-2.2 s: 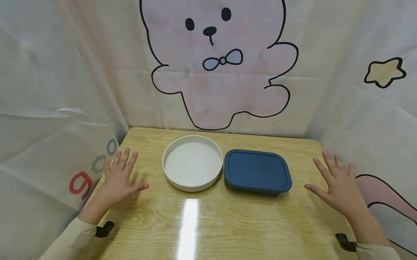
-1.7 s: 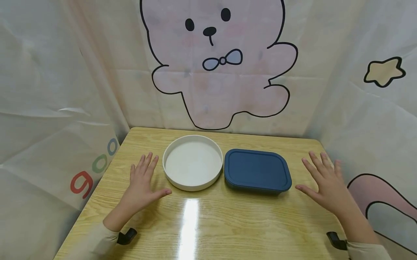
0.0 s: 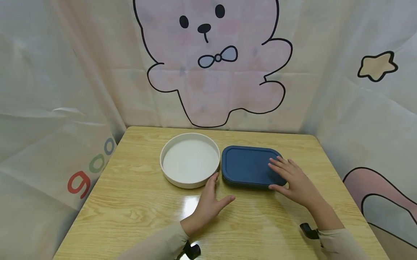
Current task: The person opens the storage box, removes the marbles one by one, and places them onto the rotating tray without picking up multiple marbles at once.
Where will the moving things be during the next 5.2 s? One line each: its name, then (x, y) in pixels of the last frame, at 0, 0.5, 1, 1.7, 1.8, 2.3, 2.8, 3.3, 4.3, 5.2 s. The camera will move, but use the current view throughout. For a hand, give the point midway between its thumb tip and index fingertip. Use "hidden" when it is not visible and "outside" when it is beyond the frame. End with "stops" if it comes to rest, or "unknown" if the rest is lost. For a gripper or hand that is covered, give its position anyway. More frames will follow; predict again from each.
dark blue box lid: (254, 166) (254, 166) (254, 166) (254, 165) (254, 165) (254, 165) (254, 165) (256, 162) (270, 144) (303, 152)
left hand: (229, 184) (231, 179) (232, 175) stops
right hand: (273, 178) (273, 179) (272, 183) (272, 185) (272, 185) (272, 185) (272, 185) (275, 177) (292, 147) (335, 155)

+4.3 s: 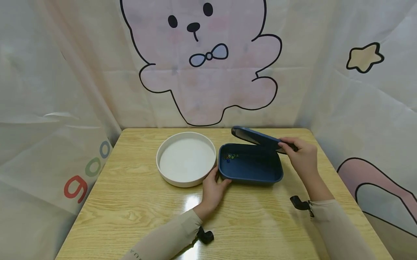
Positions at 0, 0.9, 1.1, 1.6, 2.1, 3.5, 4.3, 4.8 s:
dark blue box lid: (262, 139) (295, 146) (299, 153) (300, 167) (298, 171) (296, 178) stops
left hand: (229, 172) (229, 172) (229, 172) (229, 172) (228, 172) (226, 173) (224, 175) (219, 181)
right hand: (284, 142) (326, 147) (331, 155) (332, 167) (328, 179) (321, 180) (294, 165) (276, 159)

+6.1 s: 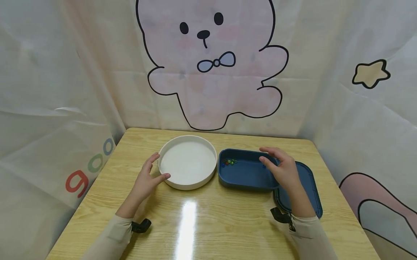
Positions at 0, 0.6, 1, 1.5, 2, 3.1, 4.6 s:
green glass marble: hidden hidden hidden hidden hidden (236, 161) (215, 155)
right hand: (264, 155) (260, 156) (250, 154) (243, 155) (240, 157) (239, 162) (217, 156)

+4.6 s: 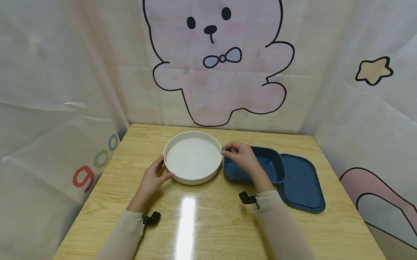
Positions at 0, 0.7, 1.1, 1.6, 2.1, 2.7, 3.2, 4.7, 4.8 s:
green glass marble: (223, 150) (193, 147) (187, 144) (184, 146) (182, 155) stops
right hand: (224, 152) (195, 148) (188, 146) (186, 146) (183, 146) (193, 140) (208, 140) (239, 154) (239, 155)

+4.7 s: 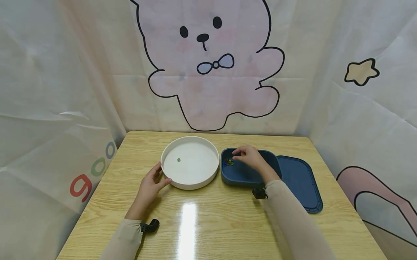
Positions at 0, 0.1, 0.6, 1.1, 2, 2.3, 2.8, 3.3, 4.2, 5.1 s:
yellow glass marble: hidden hidden hidden (233, 164) (232, 160) (230, 157) (217, 157) (200, 163) (179, 168) (179, 168)
right hand: (235, 157) (235, 158) (236, 163) (234, 166) (234, 161) (233, 158) (223, 158) (209, 165) (199, 165) (233, 150)

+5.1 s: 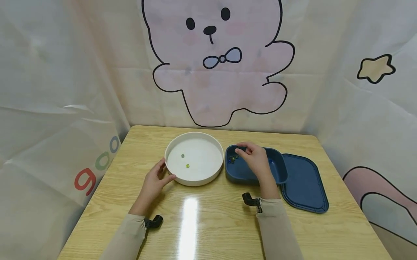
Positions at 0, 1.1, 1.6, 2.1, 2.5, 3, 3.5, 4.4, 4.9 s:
clear glass marble: hidden hidden hidden hidden (239, 160) (240, 146) (238, 147) (220, 159) (204, 174)
right hand: (239, 148) (241, 155) (238, 154) (241, 157) (241, 161) (242, 146) (240, 148) (222, 161) (207, 166)

